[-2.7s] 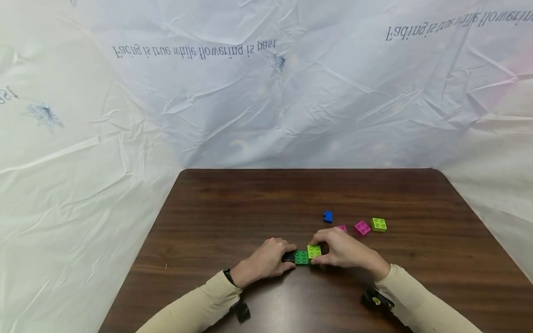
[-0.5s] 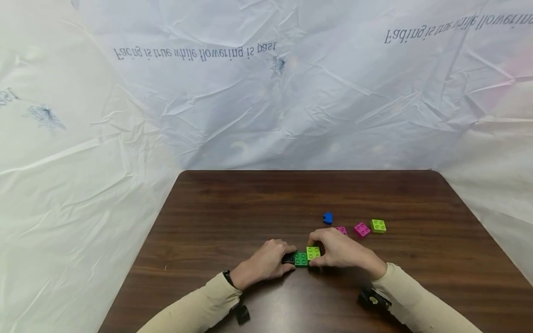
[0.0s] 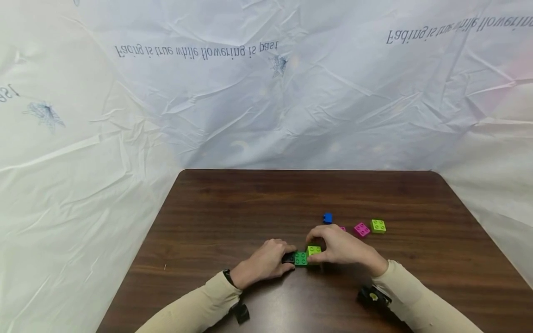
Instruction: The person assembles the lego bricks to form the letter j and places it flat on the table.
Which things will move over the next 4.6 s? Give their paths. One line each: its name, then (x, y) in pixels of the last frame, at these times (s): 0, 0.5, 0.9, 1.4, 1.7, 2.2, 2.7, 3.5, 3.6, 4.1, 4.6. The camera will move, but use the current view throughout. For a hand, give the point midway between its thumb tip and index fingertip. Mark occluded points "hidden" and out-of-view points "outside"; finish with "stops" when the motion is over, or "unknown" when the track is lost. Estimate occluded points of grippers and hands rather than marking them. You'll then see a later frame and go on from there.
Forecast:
right hand: (309, 255) (310, 248) (313, 242) (317, 232) (321, 226) (329, 221) (335, 215) (349, 211) (351, 212) (357, 211) (362, 211)

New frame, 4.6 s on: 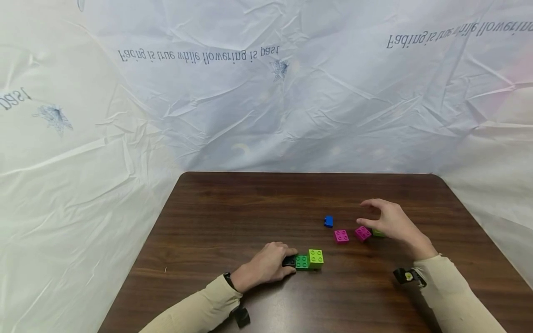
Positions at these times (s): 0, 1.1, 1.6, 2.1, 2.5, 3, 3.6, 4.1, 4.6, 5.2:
lime green square lego brick: (378, 232) (378, 232) (378, 232) (376, 226) (378, 230) (374, 228) (375, 229) (378, 231) (372, 227) (362, 222)
right hand: (363, 214) (368, 221) (367, 222) (370, 229) (374, 233) (374, 230) (374, 233) (377, 235) (373, 229) (364, 223)

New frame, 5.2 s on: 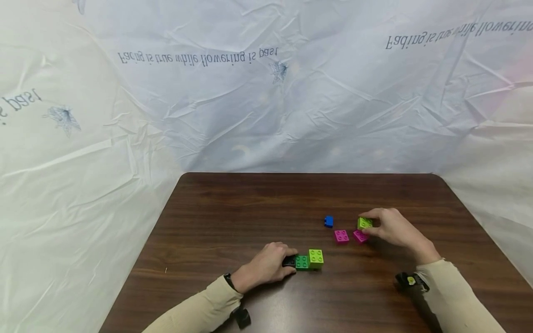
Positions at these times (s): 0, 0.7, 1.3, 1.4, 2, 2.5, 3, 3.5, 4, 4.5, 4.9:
lime green square lego brick: (365, 224) (349, 223) (338, 223) (337, 222) (327, 227) (323, 231) (319, 236) (317, 240) (315, 246) stops
right hand: (366, 225) (348, 225) (337, 225) (336, 225) (325, 230) (321, 234) (317, 240) (315, 245) (314, 249) stops

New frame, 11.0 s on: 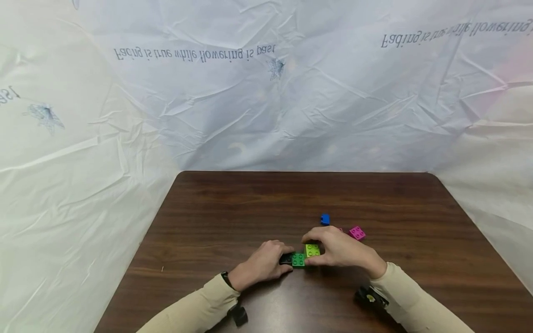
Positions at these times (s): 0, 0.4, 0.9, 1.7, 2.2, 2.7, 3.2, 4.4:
right hand: (305, 255) (306, 248) (309, 234) (316, 219) (320, 216) (325, 218) (331, 228) (332, 235)

